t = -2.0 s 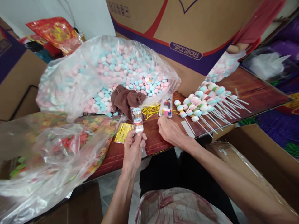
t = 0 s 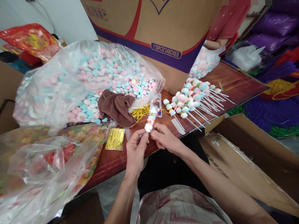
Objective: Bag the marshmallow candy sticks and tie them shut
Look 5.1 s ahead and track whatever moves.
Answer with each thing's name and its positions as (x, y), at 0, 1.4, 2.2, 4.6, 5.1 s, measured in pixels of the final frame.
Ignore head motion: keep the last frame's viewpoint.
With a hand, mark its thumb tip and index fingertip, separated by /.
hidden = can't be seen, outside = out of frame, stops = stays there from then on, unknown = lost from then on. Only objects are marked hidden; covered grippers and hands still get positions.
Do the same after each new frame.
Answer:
gold twist tie: (148, 133) (154, 131) hidden hidden hidden
brown cloth: (116, 107) (116, 107) (116, 107) (116, 116) (117, 119)
right hand: (149, 131)/(151, 132) (158, 128)/(156, 135) (204, 128)/(197, 127) (114, 105)/(115, 112) (114, 128)/(109, 119)

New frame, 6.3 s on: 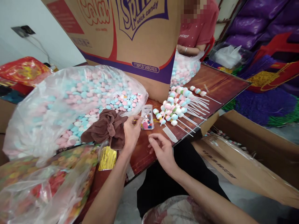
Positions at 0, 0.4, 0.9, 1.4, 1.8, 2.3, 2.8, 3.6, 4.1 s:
clear printed candy bag: (146, 119) (145, 135) (143, 139) (138, 140) (138, 143) (139, 141) (136, 135) stops
marshmallow candy stick: hidden hidden hidden hidden hidden (165, 114) (165, 110) (152, 144) (148, 141)
left hand: (142, 118)/(142, 120) (137, 136)/(140, 138) (141, 137)/(140, 136) (140, 139)/(138, 139) (140, 139)/(139, 139) (136, 137)/(135, 139) (129, 133)/(130, 135) (129, 130)/(132, 133) (128, 132)/(132, 136)
right hand: (149, 139)/(148, 138) (143, 136)/(145, 135) (150, 137)/(154, 146) (149, 138)/(153, 145) (152, 134)/(156, 145) (163, 125)/(165, 135) (166, 126)/(163, 125) (176, 150)/(169, 150) (168, 152)/(165, 156)

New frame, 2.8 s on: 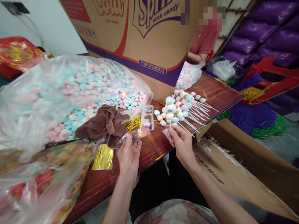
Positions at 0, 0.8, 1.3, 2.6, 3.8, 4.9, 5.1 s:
clear printed candy bag: (137, 135) (136, 136) (136, 137) (137, 133) (117, 138) (117, 132) (119, 131)
marshmallow candy stick: (170, 112) (153, 145) (149, 142) (137, 132) (117, 140) (117, 135) (119, 134)
left hand: (129, 132)/(130, 134) (131, 129)/(133, 133) (129, 131)/(132, 135) (149, 139)/(153, 138) (122, 151)/(123, 151) (124, 146)/(119, 147) (125, 144)/(120, 146)
right hand: (169, 127)/(166, 127) (177, 153)/(169, 153) (169, 154)/(166, 158) (151, 150)/(155, 159) (137, 122)/(136, 123) (141, 128)/(139, 130) (141, 130)/(140, 132)

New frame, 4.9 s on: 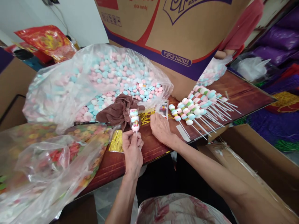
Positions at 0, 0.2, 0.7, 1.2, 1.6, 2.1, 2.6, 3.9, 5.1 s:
clear printed candy bag: (135, 119) (136, 118) (150, 118) (155, 120) (161, 120) (157, 119) (161, 121) (170, 128) hidden
marshmallow candy stick: (135, 121) (136, 120) (150, 120) (155, 121) (161, 121) (157, 121) (160, 123) (170, 129) hidden
gold twist tie: hidden (154, 117) (144, 132) (153, 133) (157, 135) (156, 133) (156, 134) (170, 134) hidden
left hand: (140, 132)/(134, 133) (141, 131)/(136, 132) (151, 133)/(148, 134) (154, 133)/(150, 135) (158, 131)/(155, 135) (157, 131)/(155, 137) (156, 134)/(156, 133) (165, 130)/(175, 135) (172, 116)/(168, 119)
right hand: (155, 119)/(152, 120) (155, 121)/(154, 122) (151, 131)/(151, 132) (157, 132)/(157, 136) (159, 133)/(163, 136) (159, 132)/(161, 136) (157, 133)/(159, 134) (176, 131)/(174, 136) (177, 123)/(174, 124)

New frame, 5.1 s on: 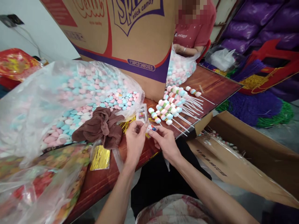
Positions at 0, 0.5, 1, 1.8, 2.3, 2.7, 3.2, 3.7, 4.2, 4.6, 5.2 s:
clear printed candy bag: (145, 121) (138, 137) (138, 138) (132, 133) (129, 131) (130, 133) (127, 134) (131, 135) stops
marshmallow candy stick: (155, 116) (155, 116) (155, 116) (155, 116) (151, 131) (149, 137) (146, 139) (146, 139) (145, 140) (144, 141) (143, 141)
left hand: (146, 123)/(144, 126) (134, 134)/(137, 132) (132, 136)/(133, 136) (123, 131)/(125, 133) (121, 129)/(124, 132) (123, 129)/(126, 133) (121, 130)/(124, 133) (125, 131)/(128, 134) (125, 131)/(128, 136) (125, 132)/(129, 134) (132, 131)/(132, 131)
right hand: (150, 129)/(150, 130) (142, 136)/(144, 142) (145, 135)/(152, 148) (164, 124)/(164, 127) (168, 139)/(167, 142) (168, 141)/(165, 145) (164, 144)/(166, 151) (163, 144)/(164, 151) (162, 145)/(162, 151) (158, 147)/(160, 155) (155, 150)/(153, 155)

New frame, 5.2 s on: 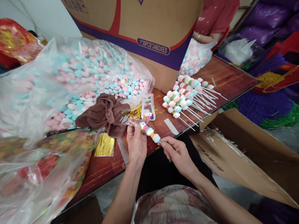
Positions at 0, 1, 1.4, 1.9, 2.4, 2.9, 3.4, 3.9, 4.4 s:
clear printed candy bag: (138, 124) (140, 118) (143, 119) (136, 121) (138, 124) (139, 126) (138, 122) (138, 120) (138, 122)
marshmallow candy stick: (150, 131) (149, 128) (150, 127) (147, 129) (149, 129) (149, 129) (145, 129) (147, 125) (147, 129)
left hand: (139, 120)/(139, 120) (146, 121)/(147, 122) (154, 122)/(156, 124) (132, 112)/(141, 113) (135, 116)/(145, 120) (142, 118)/(148, 122) (144, 117)/(147, 119) (137, 117)/(144, 118) (139, 117)/(140, 117)
right hand: (162, 141)/(159, 146) (160, 141)/(154, 142) (160, 137)/(157, 141) (160, 135)/(159, 141) (162, 134)/(162, 139) (164, 136)/(161, 140) (154, 143)/(148, 142) (159, 136)/(155, 138) (157, 139)/(149, 127)

